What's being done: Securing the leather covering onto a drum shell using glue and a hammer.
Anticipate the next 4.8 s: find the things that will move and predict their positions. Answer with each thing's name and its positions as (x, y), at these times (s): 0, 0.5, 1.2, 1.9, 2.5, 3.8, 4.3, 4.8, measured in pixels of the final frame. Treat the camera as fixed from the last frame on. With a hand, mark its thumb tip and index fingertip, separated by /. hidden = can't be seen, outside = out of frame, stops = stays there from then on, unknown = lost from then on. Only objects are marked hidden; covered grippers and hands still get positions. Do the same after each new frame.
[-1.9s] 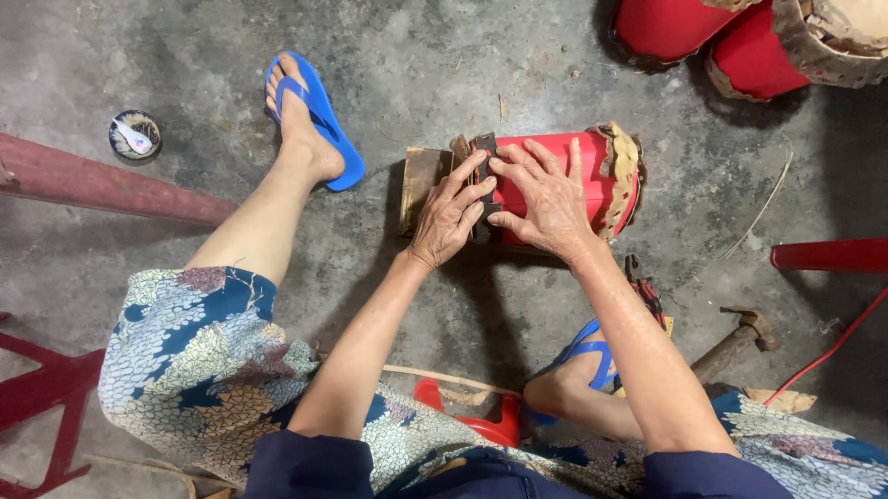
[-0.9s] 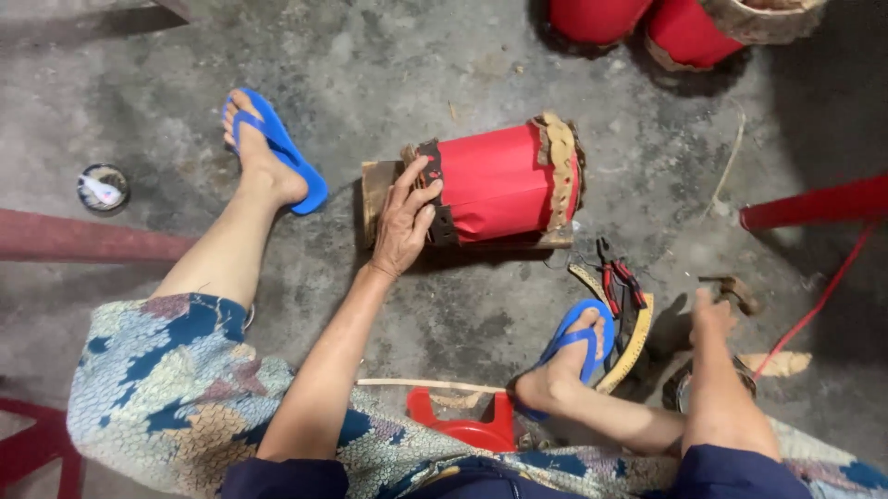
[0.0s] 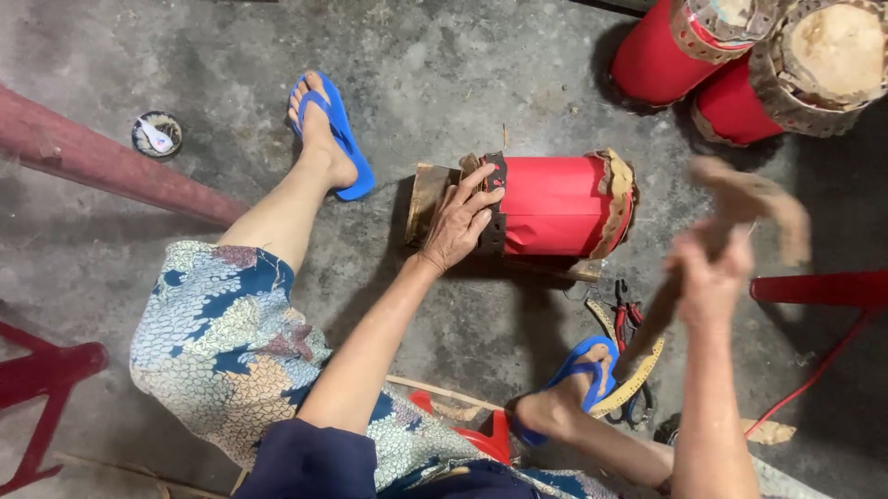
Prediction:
claw hammer with wooden handle: (719, 236) (514, 258) (524, 239) (554, 239) (567, 244) (560, 250) (544, 253) (567, 257)
right hand: (682, 238)/(699, 228) (519, 259)/(530, 252) (524, 260)/(544, 250) (519, 267)/(538, 239) (517, 268)/(530, 251) (515, 266)/(528, 256) (522, 275)/(532, 257) (536, 259)/(538, 247)

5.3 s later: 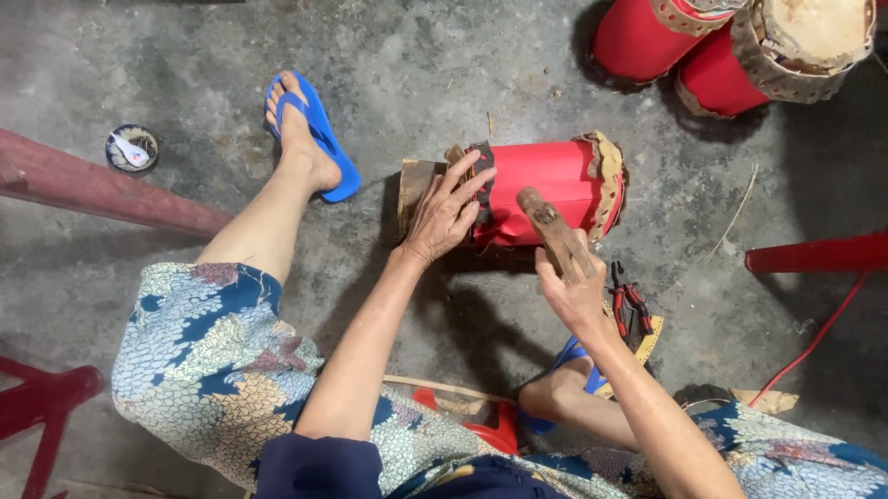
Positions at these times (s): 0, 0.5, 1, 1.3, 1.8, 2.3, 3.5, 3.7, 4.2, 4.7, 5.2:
claw hammer with wooden handle: (563, 249) (527, 260) (546, 242) (539, 237) (543, 232) (542, 230) (528, 232) (530, 231) (535, 231) (527, 263) (515, 254)
left hand: (477, 203)/(499, 170) (467, 202)/(497, 174) (468, 210)/(499, 180) (471, 213)/(500, 183) (487, 184)/(500, 163) (482, 165)/(498, 159) (496, 273)/(496, 171) (490, 257)/(494, 174) (501, 247)/(498, 174) (498, 242)/(498, 173) (487, 237)/(496, 177)
right hand: (541, 250)/(545, 243) (510, 262)/(529, 255) (506, 230)/(519, 241) (504, 224)/(518, 222) (505, 223)/(520, 212) (506, 224)/(521, 200) (497, 226)/(514, 222) (496, 225)/(518, 216) (512, 225)/(525, 220) (504, 261)/(513, 257) (493, 254)/(523, 262)

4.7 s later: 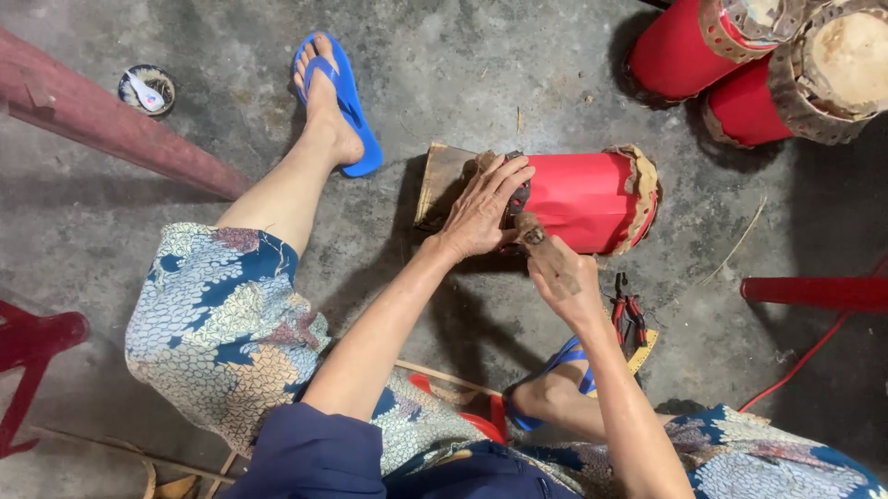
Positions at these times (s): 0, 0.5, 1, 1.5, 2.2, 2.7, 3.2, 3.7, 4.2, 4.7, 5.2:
claw hammer with wooden handle: (554, 263) (542, 253) (538, 253) (595, 282) (615, 278) (597, 274) (590, 268) (550, 251) (558, 254) (545, 253) (636, 274)
left hand: (525, 238)/(537, 170) (513, 232)/(532, 173) (500, 216)/(541, 172) (498, 223)/(539, 179) (506, 221)/(537, 176) (516, 236)/(534, 174) (520, 249)/(534, 171) (515, 248)/(534, 173) (524, 250)/(533, 170) (509, 250)/(530, 173) (525, 253)/(534, 170)
right hand: (531, 259)/(540, 256) (521, 250)/(549, 261) (531, 263)/(538, 239) (541, 262)/(536, 248) (540, 254)/(538, 240) (539, 254)/(541, 244) (557, 249)/(561, 248) (537, 257)/(538, 258) (529, 252)/(538, 247) (518, 249)/(529, 249) (607, 242)/(609, 239)

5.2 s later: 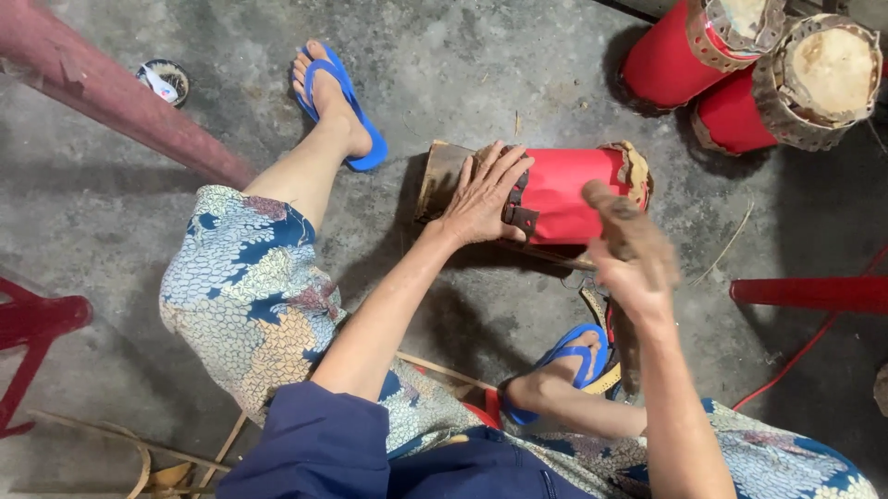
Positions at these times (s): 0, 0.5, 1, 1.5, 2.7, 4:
red drum with dark and tan leather trim: (566, 195) (568, 191) (573, 191) (575, 189) (578, 177) (575, 174)
claw hammer with wooden handle: (629, 259) (628, 260) (585, 262) (572, 265) (682, 298) (653, 322)
left hand: (523, 242)/(533, 162) (526, 232)/(534, 159) (518, 231)/(530, 158) (517, 227)/(530, 155) (532, 204)/(531, 137) (508, 182)/(529, 143)
right hand: (601, 228)/(603, 227) (586, 240)/(591, 263) (562, 252)/(563, 272) (543, 261)/(553, 279) (701, 257)/(710, 255) (523, 211)/(548, 190)

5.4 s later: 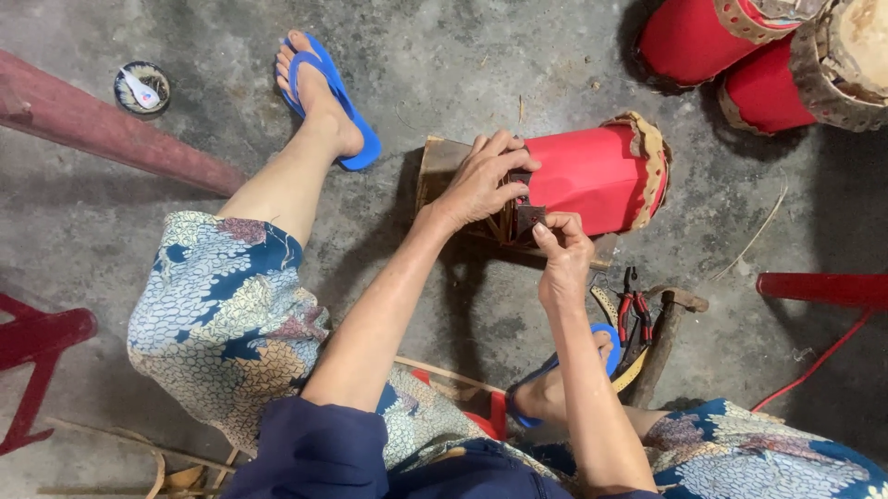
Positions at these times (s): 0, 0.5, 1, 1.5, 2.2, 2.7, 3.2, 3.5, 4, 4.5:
claw hammer with wooden handle: (665, 337) (665, 337) (665, 337) (665, 337) (665, 337) (665, 337) (665, 337) (665, 337) (656, 328) (669, 319)
left hand: (527, 191)/(532, 172) (532, 198)/(533, 179) (537, 202)/(540, 168) (536, 225)/(530, 152) (532, 212)/(496, 145) (531, 216)/(493, 149) (528, 217)/(488, 152) (520, 212)/(485, 151) (525, 214)/(481, 149) (529, 213)/(486, 152)
right hand: (532, 225)/(540, 225) (532, 222)/(542, 223) (532, 213)/(550, 217) (526, 213)/(572, 205) (527, 217)/(575, 201) (532, 211)/(577, 198) (534, 213)/(576, 195) (749, 225)/(769, 230) (649, 323)/(659, 331) (666, 320)/(676, 330)

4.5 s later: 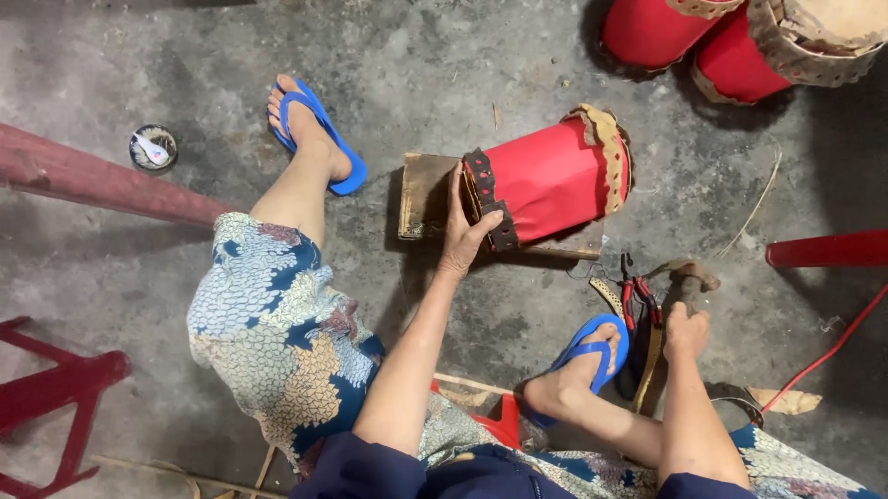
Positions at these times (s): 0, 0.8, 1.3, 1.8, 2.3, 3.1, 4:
claw hammer with wooden handle: (681, 305) (586, 224) (571, 229) (564, 229) (561, 223) (552, 226) (554, 213)
right hand: (678, 305)/(691, 315) (537, 225)/(558, 192) (532, 230)/(552, 210) (525, 233)/(544, 211) (517, 228)/(521, 195) (521, 242)/(536, 212) (520, 228)/(539, 204)

